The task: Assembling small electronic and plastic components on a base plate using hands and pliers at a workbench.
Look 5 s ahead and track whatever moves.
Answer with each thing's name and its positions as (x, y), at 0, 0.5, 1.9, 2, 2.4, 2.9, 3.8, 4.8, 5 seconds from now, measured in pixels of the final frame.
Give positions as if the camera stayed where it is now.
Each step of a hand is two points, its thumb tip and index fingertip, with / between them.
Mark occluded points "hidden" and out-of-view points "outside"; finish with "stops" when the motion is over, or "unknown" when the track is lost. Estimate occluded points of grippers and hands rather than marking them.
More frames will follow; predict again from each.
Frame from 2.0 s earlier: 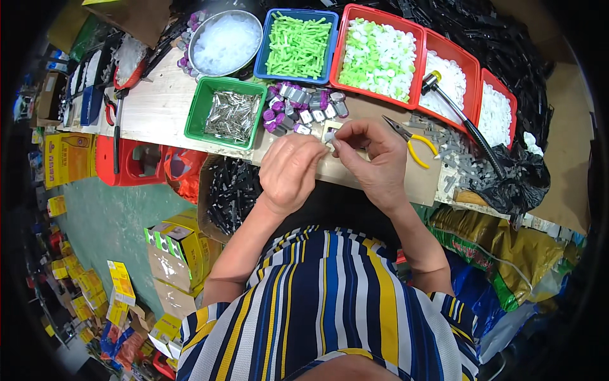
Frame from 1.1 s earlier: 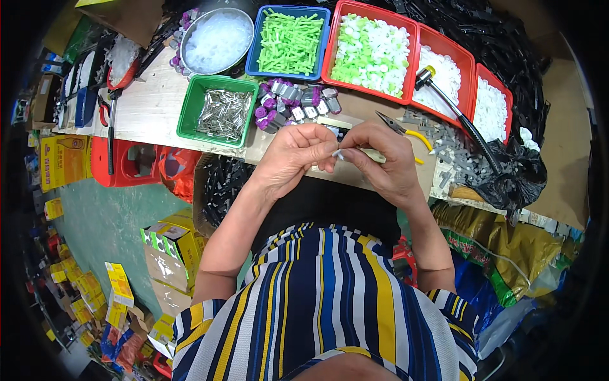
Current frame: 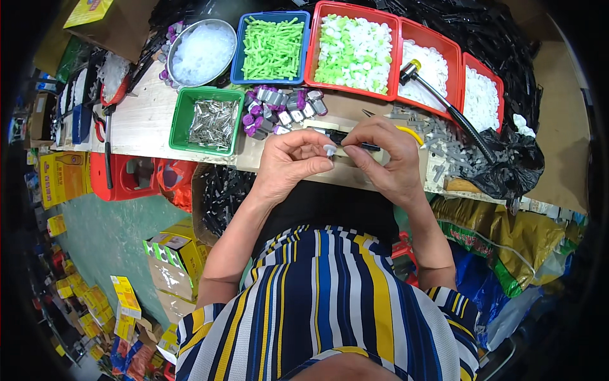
small white plastic rotor: (329, 150) hidden (337, 121) (336, 125) (321, 135) (316, 139) (324, 152) (330, 156) (332, 155)
left hand: (329, 165)/(330, 145) (334, 159)/(329, 128) (294, 131)/(290, 126) (299, 131)/(295, 127) (309, 139)/(303, 135) (300, 137)/(313, 139) (314, 144)/(324, 145) (334, 168)/(330, 148) (337, 167)/(332, 142)
right hand: (348, 151)/(348, 143) (361, 131)/(361, 124) (343, 122)/(336, 119) (342, 124)/(334, 122) (330, 136)/(323, 133) (324, 151)/(323, 135) (330, 153)/(332, 145) (339, 159)/(339, 150) (342, 155)/(343, 147)

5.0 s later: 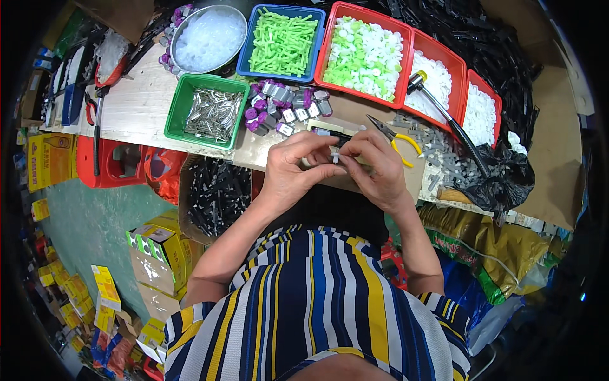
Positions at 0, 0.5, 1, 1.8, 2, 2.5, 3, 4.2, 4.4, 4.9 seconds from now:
small white plastic rotor: (335, 157) (332, 142) stops
small white plastic rotor: hidden hidden hidden hidden hidden hidden hidden (338, 127) (333, 132) (325, 136)
left hand: (337, 170)/(335, 144) (332, 166)/(335, 146) (334, 164)/(339, 144) (336, 162)/(339, 144) (333, 160)/(337, 144) (323, 158)/(330, 142) (216, 116)/(213, 108) (315, 141)/(314, 136) (322, 146)/(321, 140) (317, 143)/(314, 138)
right hand: (344, 158)/(346, 150) (346, 143)/(346, 137) (349, 141)/(348, 134) (349, 142)/(350, 135) (349, 139)/(347, 134) (377, 135)/(375, 126) (450, 90)/(450, 84) (346, 129)/(343, 125) (340, 136)/(338, 132) (334, 143)/(333, 135)

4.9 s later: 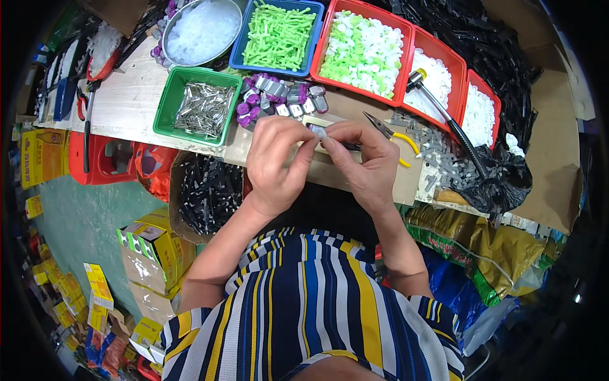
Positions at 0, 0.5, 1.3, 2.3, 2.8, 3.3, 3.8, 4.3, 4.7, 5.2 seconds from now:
small white plastic rotor: (320, 133) (336, 151) (337, 152) (335, 137) (347, 132) (359, 126) (359, 118) (353, 154) (345, 142) (345, 141)
left hand: (312, 140)/(309, 135) (329, 149)/(328, 145) (338, 170)/(336, 139) (323, 167)/(332, 147) (322, 164)/(335, 148) (315, 164)/(324, 150) (315, 161)/(323, 143) (350, 169)/(354, 138) (332, 159)/(336, 132) (330, 164)/(337, 147)
right hand: (330, 141)/(329, 132) (342, 151)/(337, 140) (341, 157)/(346, 150) (345, 144)/(344, 140) (372, 137)/(371, 129) (376, 126)/(377, 121) (365, 128)/(368, 123) (361, 162)/(362, 155) (355, 150)/(353, 142) (356, 147)/(355, 141)

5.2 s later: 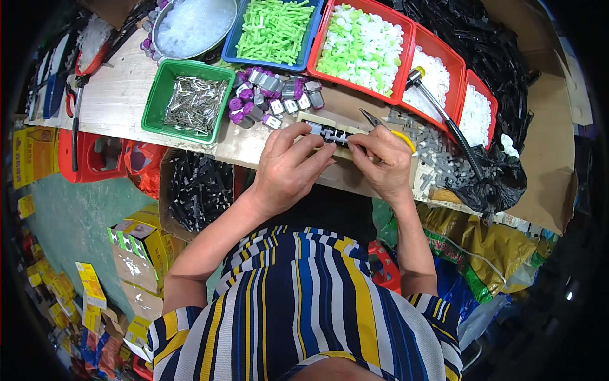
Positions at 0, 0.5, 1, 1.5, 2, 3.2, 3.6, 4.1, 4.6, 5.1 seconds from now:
green plastic stick: hidden hidden hidden hidden hidden hidden hidden (273, 41) (223, 39) (184, 42)
long grey plastic piece: hidden hidden hidden hidden hidden hidden (417, 136) (405, 125) (397, 127) (392, 130)
left hand: (324, 162)/(333, 145) (323, 160)/(334, 146) (323, 162)/(336, 144) (325, 160)/(336, 142) (327, 159)/(336, 143) (265, 53)/(267, 42) (274, 27)/(270, 26) (279, 31)/(276, 31) (253, 46)/(259, 36) (180, 41)/(184, 35)
right hand: (352, 145)/(352, 138) (353, 144)/(352, 138) (352, 143)/(349, 135) (349, 143)/(346, 131) (347, 145)/(342, 132) (413, 136)/(416, 121) (419, 143)/(421, 128) (407, 131)/(409, 115) (404, 135)/(407, 118) (395, 138)/(398, 123)

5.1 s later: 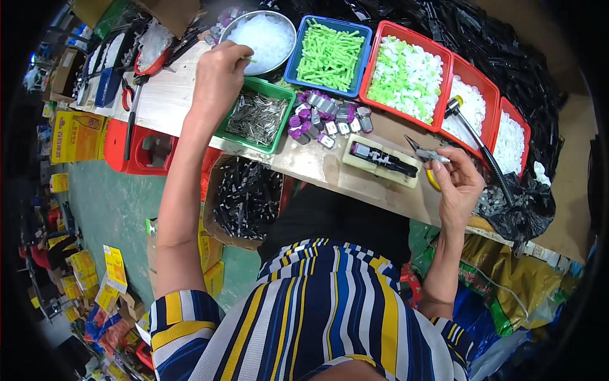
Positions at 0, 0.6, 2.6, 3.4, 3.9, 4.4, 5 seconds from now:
green plastic stick: (249, 60) (320, 98) (379, 156) (383, 162) (393, 160) (404, 163) (405, 164)
long grey plastic piece: (432, 155) (409, 143) (401, 165) (400, 171) (416, 170) (422, 173) (424, 175)
left hand: (246, 58)/(249, 53) (306, 95)/(308, 84) (367, 158)/(378, 139) (376, 165)/(376, 159) (373, 173)/(380, 153) (380, 179)/(386, 152) (379, 180)/(384, 152)
right hand: (434, 163)/(437, 149) (415, 151)/(419, 134) (400, 183)/(405, 161) (399, 189)/(405, 166) (416, 185)/(422, 166) stops

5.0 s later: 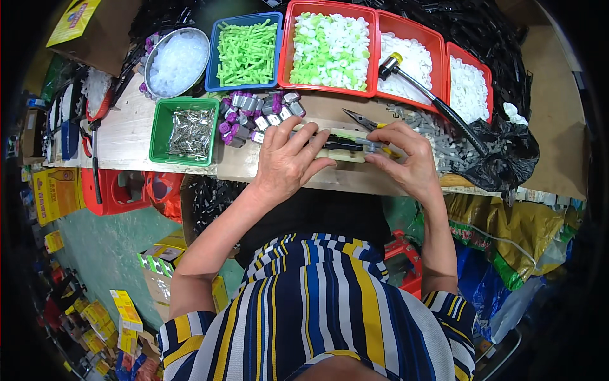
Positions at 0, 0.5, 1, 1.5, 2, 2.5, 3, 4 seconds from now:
green plastic stick: (350, 139) (344, 139) (338, 139) (328, 140) (329, 141) (327, 143) (323, 142) (335, 143)
long grey plastic piece: (374, 146) (369, 146) (363, 146) (353, 144) stops
left hand: (328, 163)/(324, 133) (327, 163)/(324, 136) (324, 171)/(324, 149) (323, 168)/(324, 150) (321, 169)/(323, 150) (321, 170)/(322, 150) (320, 169)/(323, 149) (326, 158)/(329, 139)

